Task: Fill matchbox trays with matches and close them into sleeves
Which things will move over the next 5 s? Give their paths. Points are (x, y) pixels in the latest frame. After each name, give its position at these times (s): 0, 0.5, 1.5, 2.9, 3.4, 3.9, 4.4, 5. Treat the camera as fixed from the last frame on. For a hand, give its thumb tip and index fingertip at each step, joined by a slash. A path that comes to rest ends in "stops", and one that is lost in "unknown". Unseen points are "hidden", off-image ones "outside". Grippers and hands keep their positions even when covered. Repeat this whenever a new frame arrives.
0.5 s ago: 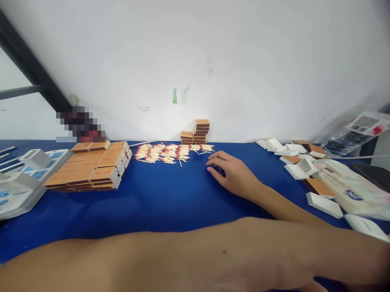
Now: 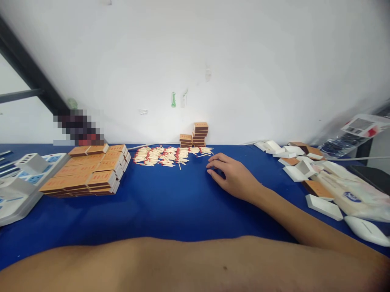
white matchbox tray: hidden hidden (239, 142) (189, 183) (189, 176) stops
red-tipped match: hidden hidden hidden (199, 157) (192, 172) hidden hidden hidden
right hand: (212, 170)/(206, 169) (220, 161)/(217, 161) (243, 146)/(243, 149) (204, 157)/(204, 157) (200, 169)/(200, 172) (209, 153)/(207, 153) (210, 156)/(209, 158) (207, 160)/(209, 161)

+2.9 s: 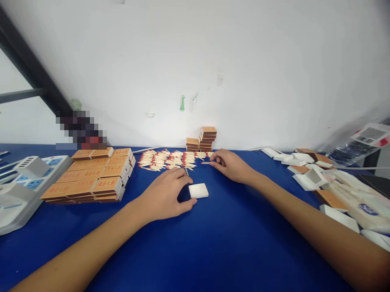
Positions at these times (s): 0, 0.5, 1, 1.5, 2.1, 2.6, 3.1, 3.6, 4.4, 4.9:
white matchbox tray: (199, 191) (198, 184) (201, 188) (201, 187) (200, 186) (200, 185) (199, 185) (198, 182) (200, 183) (200, 185)
red-tipped match: (206, 163) (201, 180) hidden hidden hidden hidden hidden hidden hidden hidden
red-tipped match: hidden hidden hidden (211, 163) (211, 166) (210, 166) (210, 166) (200, 178) hidden hidden
left hand: (194, 200)/(194, 186) (193, 192)/(190, 183) (196, 194)/(193, 185) (195, 194)/(194, 184) stops
right hand: (212, 163)/(212, 163) (210, 177)/(209, 180) (218, 159)/(215, 158) (218, 162)/(217, 164) (216, 166)/(217, 167) (216, 166)/(217, 168) (215, 166)/(215, 167) (206, 176)/(207, 179) (217, 166)/(217, 167) (216, 165)/(215, 166)

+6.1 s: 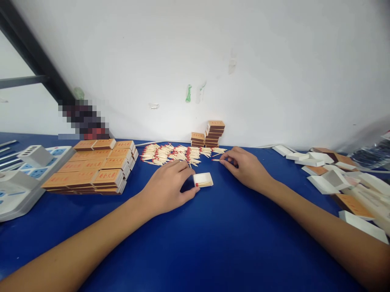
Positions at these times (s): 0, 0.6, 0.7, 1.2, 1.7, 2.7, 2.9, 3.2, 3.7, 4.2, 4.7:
white matchbox tray: (203, 180) (202, 180) (202, 180) (203, 181) (204, 181) (204, 182) (204, 182) (203, 181) (201, 179) (202, 180) (208, 194)
red-tipped match: (217, 160) (209, 168) (204, 177) hidden hidden hidden hidden hidden hidden hidden hidden
red-tipped match: hidden hidden hidden hidden (218, 158) (218, 158) (218, 158) (218, 160) (201, 181) hidden hidden
left hand: (198, 187)/(194, 177) (197, 186)/(194, 177) (196, 186)/(194, 177) (198, 187)/(194, 179) (198, 188)/(195, 180) (198, 189)/(194, 180) (197, 188)/(194, 179) (197, 187)/(194, 177) (196, 186)/(193, 177) (195, 186)/(192, 177) (202, 202)/(198, 193)
right hand: (223, 161)/(222, 163) (215, 167)/(214, 170) (211, 174)/(210, 177) (222, 161)/(216, 158) (223, 158)/(223, 159) (222, 157)/(219, 157) (223, 158)/(221, 156) (223, 159)/(223, 161) (207, 177)/(207, 179) (206, 177)/(205, 179) (194, 167)/(197, 169)

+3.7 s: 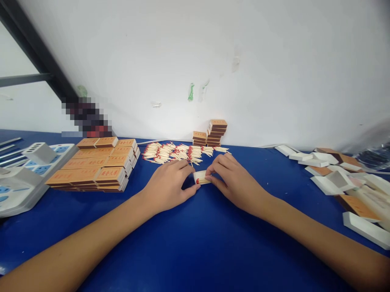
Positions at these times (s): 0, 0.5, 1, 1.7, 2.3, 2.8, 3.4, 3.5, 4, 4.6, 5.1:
white matchbox tray: (202, 178) (203, 178) (209, 193) (211, 189) (210, 186) (210, 186) (211, 188) (211, 189) stops
red-tipped match: hidden hidden hidden (224, 179) (221, 179) (221, 181) (216, 181) (212, 187) hidden hidden hidden
red-tipped match: hidden hidden hidden hidden (219, 172) (219, 172) (219, 172) (219, 172) (218, 178) (211, 190) hidden
left hand: (197, 184)/(194, 175) (197, 185)/(193, 176) (203, 200)/(199, 191) (204, 195)/(202, 185) (203, 192)/(202, 183) (203, 193)/(201, 183) (205, 195)/(202, 186) stops
right hand: (208, 175)/(208, 178) (207, 175)/(207, 178) (195, 165)/(199, 167) (232, 176)/(232, 178) (227, 180)/(227, 181) (227, 181)/(227, 184) (223, 180)/(223, 184) (220, 185)/(219, 189) (224, 178)/(224, 180) (219, 186)/(218, 188) (223, 170)/(225, 173)

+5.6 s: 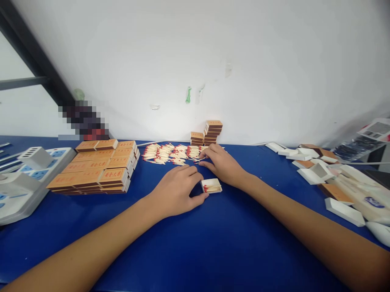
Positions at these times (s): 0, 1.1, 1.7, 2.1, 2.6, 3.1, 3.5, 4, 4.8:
white matchbox tray: (211, 187) (201, 174) (201, 175) (200, 174) (201, 178) (202, 178) (202, 177) (204, 180) (205, 180)
red-tipped match: hidden hidden (206, 160) (199, 172) hidden hidden hidden hidden hidden
left hand: (206, 194)/(202, 184) (196, 181)/(191, 177) (196, 181)/(192, 175) (195, 181)/(190, 176) (198, 183)/(192, 179) (197, 183)/(193, 179) (197, 182)/(193, 176) (199, 185)/(194, 179) (200, 186)/(197, 179)
right hand: (201, 162)/(201, 160) (203, 169)/(203, 171) (212, 158)/(213, 161) (206, 169)/(206, 174) (202, 173)/(202, 178) (200, 177)/(201, 181) (207, 175)/(210, 179) (198, 164)/(201, 164) (219, 171)/(220, 175)

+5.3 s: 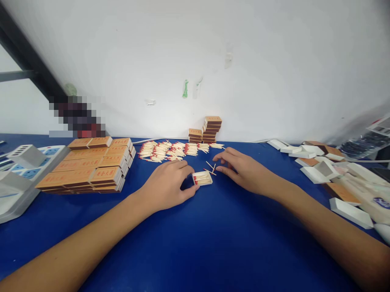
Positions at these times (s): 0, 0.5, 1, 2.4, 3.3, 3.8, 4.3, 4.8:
red-tipped match: hidden hidden hidden hidden hidden (202, 164) (211, 166) (206, 179)
left hand: (197, 185)/(193, 177) (197, 185)/(193, 177) (197, 185)/(194, 177) (199, 187)/(196, 178) (196, 185)/(191, 179) (193, 181)/(189, 175) (201, 192)/(200, 182) (202, 190)/(199, 182)
right hand: (219, 168)/(214, 165) (220, 166)/(221, 170) (218, 166)/(217, 169) (211, 172)/(208, 175) (194, 156)/(197, 158) (209, 161)/(210, 165) (219, 164)/(219, 168) (214, 174)/(215, 178)

